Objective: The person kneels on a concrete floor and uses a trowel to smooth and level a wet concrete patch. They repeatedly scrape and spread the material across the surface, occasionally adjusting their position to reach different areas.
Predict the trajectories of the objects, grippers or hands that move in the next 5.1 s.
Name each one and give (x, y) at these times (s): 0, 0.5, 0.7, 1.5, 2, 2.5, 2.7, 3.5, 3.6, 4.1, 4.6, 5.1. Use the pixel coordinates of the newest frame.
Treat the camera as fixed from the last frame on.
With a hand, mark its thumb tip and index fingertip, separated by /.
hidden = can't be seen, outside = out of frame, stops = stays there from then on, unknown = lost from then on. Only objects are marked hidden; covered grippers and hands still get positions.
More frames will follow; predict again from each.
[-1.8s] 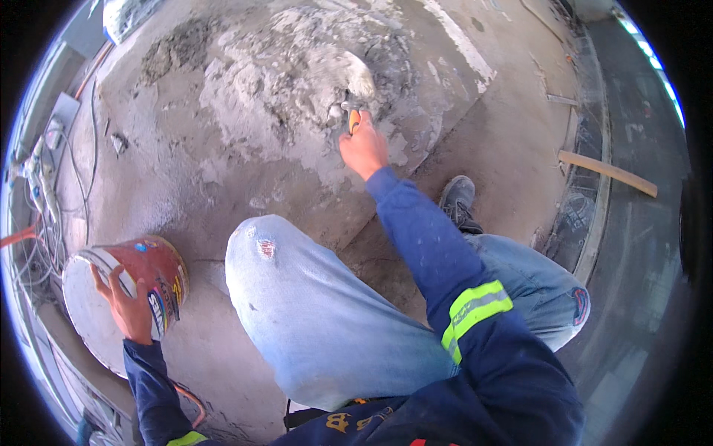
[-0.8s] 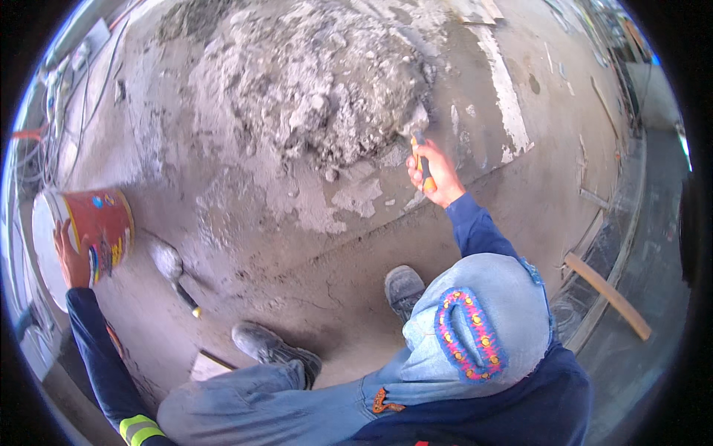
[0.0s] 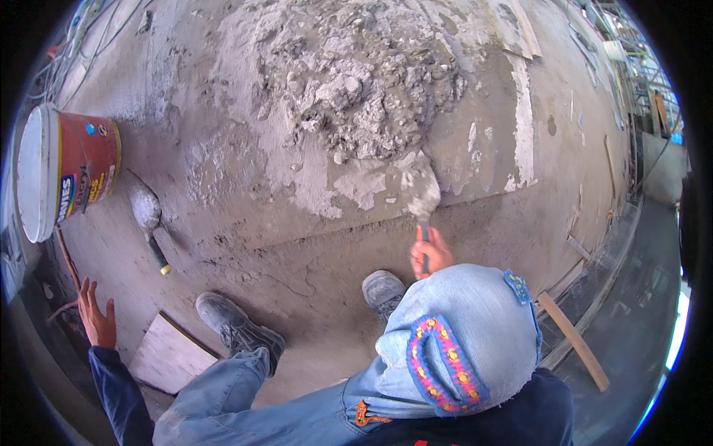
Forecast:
trowel with orange and grey handle: (422, 210) (395, 38) (442, 72) (380, 112) (457, 74) (418, 117) (398, 68) (377, 214) (358, 187) (357, 116) (420, 61) (471, 80)
left hand: (104, 305)/(91, 283) (87, 281)/(74, 259) (87, 289)/(74, 268) (83, 293)/(70, 273) (88, 279)/(77, 258) (91, 312)/(80, 293) (89, 309)/(77, 291) (92, 321)/(82, 304) (93, 324)/(83, 306) (91, 321)/(81, 303) (87, 296)/(75, 276) (88, 302)/(76, 282)
right hand: (420, 235)/(420, 220) (412, 82)/(416, 57) (434, 119)/(448, 85) (392, 134)/(387, 126) (448, 121)/(462, 96) (420, 139)/(416, 131) (405, 105)/(407, 84) (401, 243)/(390, 230) (377, 212)/(367, 200) (372, 142)/(368, 127) (433, 101)/(434, 71) (461, 121)/(469, 107)

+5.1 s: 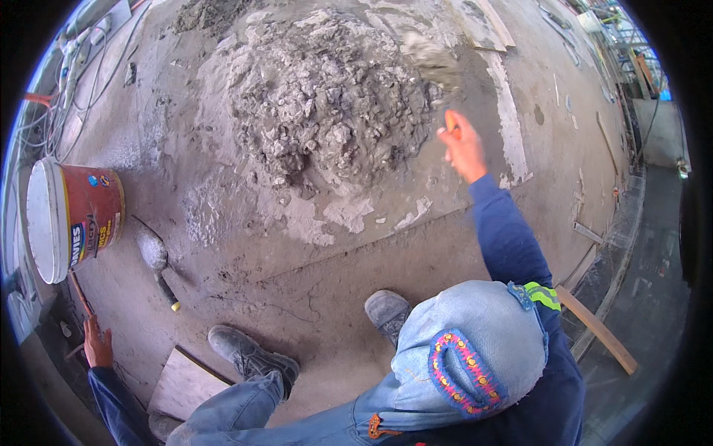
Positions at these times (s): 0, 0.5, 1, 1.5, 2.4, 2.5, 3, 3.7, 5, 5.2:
trowel with orange and grey handle: (443, 87) (434, 95) (387, 80) (447, 84) (439, 83) (453, 86) (472, 80) (462, 119) (385, 57) (433, 159)
left hand: (105, 336)/(93, 317) (114, 375)/(102, 361) (108, 335)/(95, 316) (110, 343)/(99, 325) (117, 342)/(102, 324) (116, 332)/(102, 316) (108, 341)/(96, 324) (105, 325)/(96, 308) (56, 189)/(45, 172) (71, 206)/(59, 180)
right hand: (440, 130)/(446, 114) (444, 105)/(437, 103) (398, 126)/(401, 98) (438, 120)/(449, 107) (440, 113)/(450, 110) (445, 113)/(456, 109) (459, 105)/(463, 104) (464, 173)/(469, 154) (404, 103)/(408, 82) (403, 190)/(416, 180)

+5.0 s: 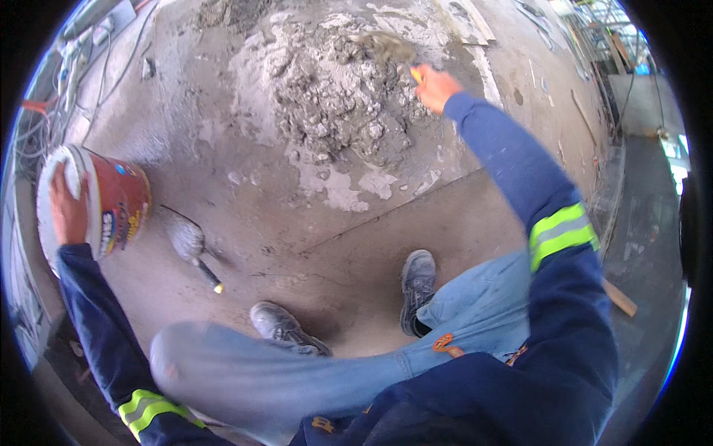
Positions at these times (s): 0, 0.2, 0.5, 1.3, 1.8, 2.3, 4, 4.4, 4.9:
trowel with orange and grey handle: (399, 57) (436, 135) (382, 174) (337, 78) (366, 187) (348, 121) (363, 83) (359, 192) (342, 127)
left hand: (77, 181)/(63, 162) (92, 202)/(78, 174) (93, 199)/(78, 170) (98, 199)/(84, 168) (95, 197)/(83, 168) stops
right hand: (416, 91)/(416, 75) (416, 161)/(424, 152) (375, 185)/(377, 186) (330, 115)/(344, 105) (348, 190)/(351, 191) (335, 139)/(343, 138) (347, 119)/(360, 119) (346, 198)/(352, 197) (331, 137)/(334, 138)

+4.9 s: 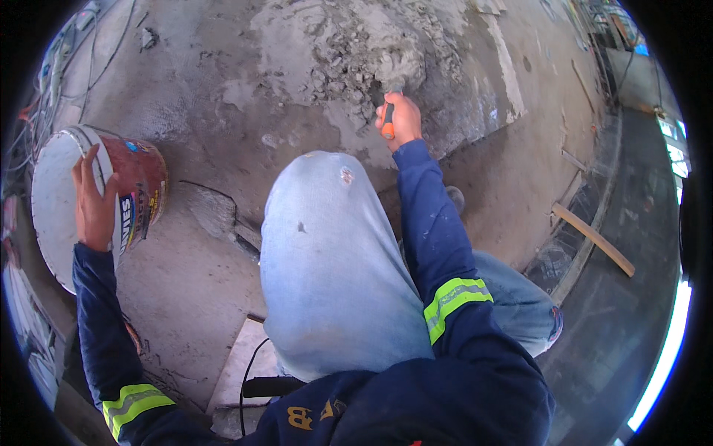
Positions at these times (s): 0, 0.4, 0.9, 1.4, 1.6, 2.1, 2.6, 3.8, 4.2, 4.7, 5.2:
trowel with orange and grey handle: (396, 86) (425, 44) (481, 110) (439, 67) (407, 49) (465, 120) (436, 71) (481, 78) (435, 62) (458, 54) (420, 42)
left hand: (105, 176)/(94, 147) (105, 175)/(90, 146) (89, 192)/(70, 164) (99, 184)/(78, 151) (97, 182)/(76, 149) (95, 183)/(74, 152) (96, 182)/(75, 150) (91, 190)/(71, 161) (95, 185)/(74, 154) stops
right hand: (385, 95)/(385, 96) (419, 78)/(431, 65) (474, 121)/(475, 119) (437, 82)/(436, 83) (414, 84)/(415, 72) (448, 140)/(451, 135) (432, 87)/(434, 92) (474, 91)/(477, 88) (436, 79)/(438, 81) (465, 92)/(467, 81) (427, 52)/(439, 57)

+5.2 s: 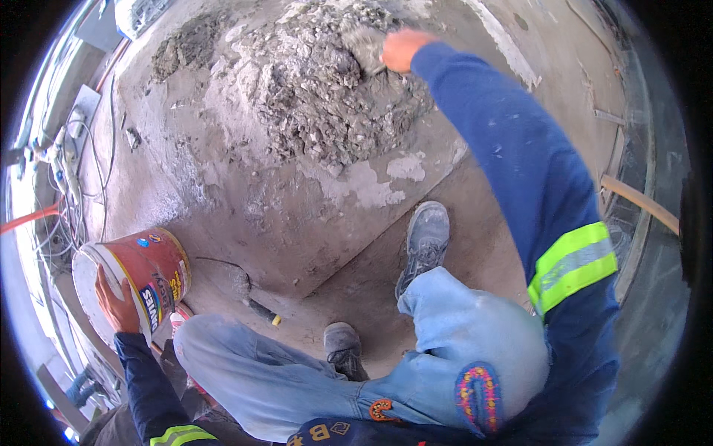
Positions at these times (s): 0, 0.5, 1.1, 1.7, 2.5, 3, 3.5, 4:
trowel with orange and grey handle: (371, 51) (452, 116) (400, 31) (452, 156) (385, 82) (450, 51) (398, 78) (354, 26)
right hand: (384, 60)/(402, 59) (447, 139)/(452, 137) (393, 76)/(406, 60) (446, 184)/(447, 179) (381, 113)/(390, 111) (452, 93)/(456, 83) (402, 96)/(400, 92) (392, 49)/(393, 40)

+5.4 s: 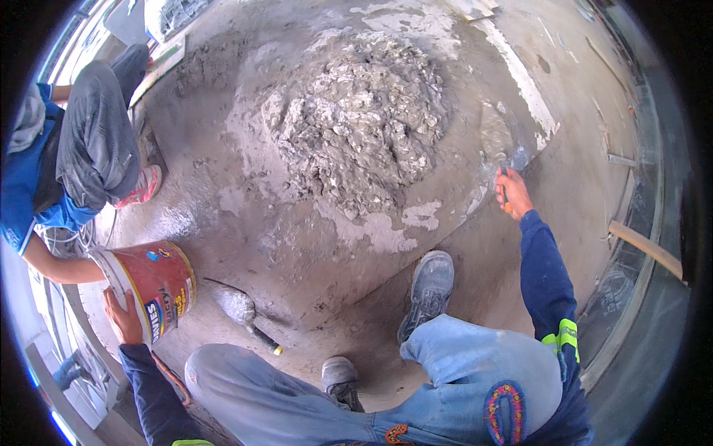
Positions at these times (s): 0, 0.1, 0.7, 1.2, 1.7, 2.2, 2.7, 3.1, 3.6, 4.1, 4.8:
trowel with orange and grey handle: (498, 151) (482, 141) (399, 105) (398, 118) (412, 196) (402, 124) (423, 85) (429, 239) (380, 164) (433, 70) (360, 238)
right hand: (496, 177)/(498, 175) (480, 167)/(482, 164) (421, 138)/(424, 126) (423, 154)/(421, 137) (412, 224)/(410, 212) (400, 175)/(404, 164) (430, 138)/(442, 123) (421, 271)/(424, 264) (381, 208)/(381, 195) (454, 107)/(464, 96) (390, 229)/(401, 216)

